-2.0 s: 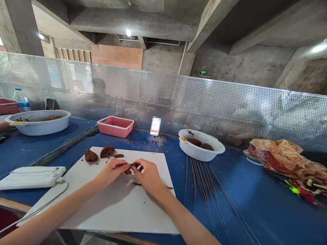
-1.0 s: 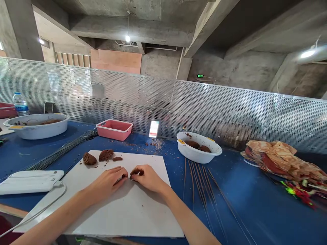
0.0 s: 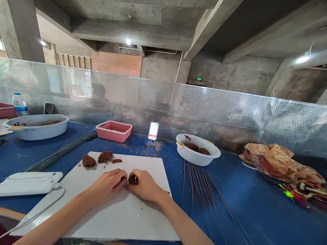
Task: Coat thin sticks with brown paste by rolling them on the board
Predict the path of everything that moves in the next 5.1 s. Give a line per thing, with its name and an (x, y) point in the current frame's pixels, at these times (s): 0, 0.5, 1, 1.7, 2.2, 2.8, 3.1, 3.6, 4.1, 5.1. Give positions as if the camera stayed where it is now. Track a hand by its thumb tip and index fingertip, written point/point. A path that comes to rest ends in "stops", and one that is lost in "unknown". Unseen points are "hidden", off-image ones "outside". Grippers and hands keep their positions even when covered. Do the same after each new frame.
right hand: (128, 188)/(130, 184) (129, 183)/(127, 172) (128, 182)/(125, 179) (129, 183)/(129, 180) (129, 181)/(130, 181) (129, 181)/(129, 180) (129, 180)/(129, 180) (129, 180)/(128, 179) (129, 182)/(127, 179) (129, 179)/(130, 181)

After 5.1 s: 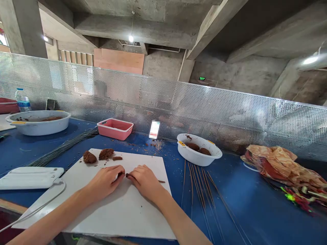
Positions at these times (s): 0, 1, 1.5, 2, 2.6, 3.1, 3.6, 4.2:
right hand: (129, 177)/(130, 179) (126, 183)/(126, 176) (127, 178)/(128, 180) (126, 180)/(127, 181) (126, 179)/(127, 178) (127, 177)/(127, 178) (127, 180)/(127, 178) (126, 181)/(126, 174)

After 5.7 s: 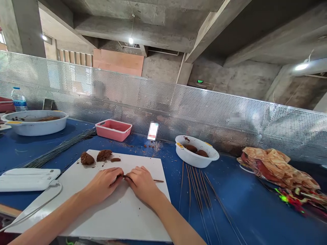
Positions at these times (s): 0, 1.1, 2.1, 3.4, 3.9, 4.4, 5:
thin stick coated with brown paste: (124, 176) (123, 177) (126, 187) (128, 187) (129, 195) (129, 190) (128, 187)
small piece of brown paste: (126, 176) (126, 177) (151, 160) (158, 161) stops
left hand: (121, 175)/(121, 181) (120, 175)/(120, 180) (139, 181)/(144, 171) (141, 173)/(145, 167) (141, 185)/(147, 173) (139, 178)/(143, 168) (141, 171)/(145, 164)
right hand: (126, 179)/(126, 179) (124, 180)/(123, 177) (148, 157)/(145, 157) (156, 160)/(154, 161) stops

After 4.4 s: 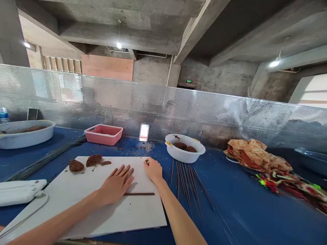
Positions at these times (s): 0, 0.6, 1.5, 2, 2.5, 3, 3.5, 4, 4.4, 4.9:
thin stick coated with brown paste: (120, 194) (119, 191) (120, 198) (118, 193) (118, 196) (117, 207) (118, 195) (116, 201) (115, 215) (114, 202)
left hand: (130, 180)/(134, 171) (132, 174)/(136, 167) (129, 184)/(136, 173) (132, 174)/(136, 167) (130, 181)/(136, 172) (128, 196)/(136, 181) (131, 180)/(137, 170) (131, 175)/(135, 169) (124, 201)/(130, 184) (129, 179)/(132, 169)

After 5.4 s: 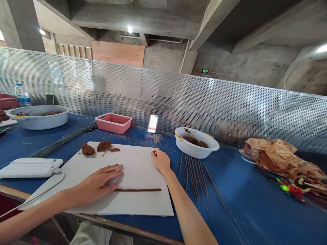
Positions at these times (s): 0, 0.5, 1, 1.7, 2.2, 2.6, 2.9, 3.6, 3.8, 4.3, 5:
thin stick coated with brown paste: (119, 190) (115, 195) (119, 175) (117, 175) (122, 166) (123, 170) (122, 169) (123, 177) (124, 176) (125, 184) (124, 188)
small piece of brown paste: (155, 153) (154, 154) (155, 154) (153, 154) (126, 167) (117, 170) (115, 168) (108, 148) (119, 146) (110, 142) (111, 143)
left hand: (116, 184)/(124, 172) (108, 198)/(113, 194) (116, 171)/(120, 169) (114, 174)/(117, 173) (119, 167)/(122, 168) (119, 171)/(120, 172) (119, 169)/(118, 173) (112, 148)/(114, 151) (124, 147)/(125, 149) (115, 139)/(118, 142) (116, 142)/(119, 143)
right hand: (153, 153)/(152, 153) (153, 153)/(152, 154) (153, 153)/(152, 154) (152, 154)/(152, 154) (123, 171)/(123, 173) (127, 170)/(125, 172) (125, 169)/(124, 172) (122, 177)/(119, 172) (124, 164)/(122, 164) (117, 166)/(123, 157) (114, 173)/(122, 162)

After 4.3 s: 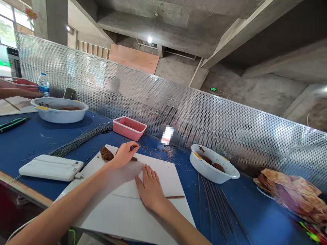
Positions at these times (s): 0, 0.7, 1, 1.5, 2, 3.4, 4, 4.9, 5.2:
thin stick coated with brown paste: (144, 198) (145, 203) (144, 194) (147, 208) (145, 196) (146, 202) stops
small piece of brown paste: (133, 148) (133, 149) (133, 148) (134, 149) (134, 151) (138, 157) (144, 161) (145, 160) hidden
left hand: (139, 146)/(140, 149) (139, 149)/(140, 150) (140, 149)/(139, 151) (141, 149)/(141, 150) (143, 152)/(141, 150) (144, 161)/(144, 160) (149, 164)/(150, 161) (150, 161)/(148, 163) (148, 159)/(148, 159)
right hand: (137, 176)/(142, 166) (137, 185)/(141, 172) (138, 171)/(142, 163) (137, 191)/(141, 175) (138, 170)/(142, 161) (168, 162)/(165, 155) (149, 162)/(148, 158) (152, 161)/(151, 161) (152, 160)/(151, 161)

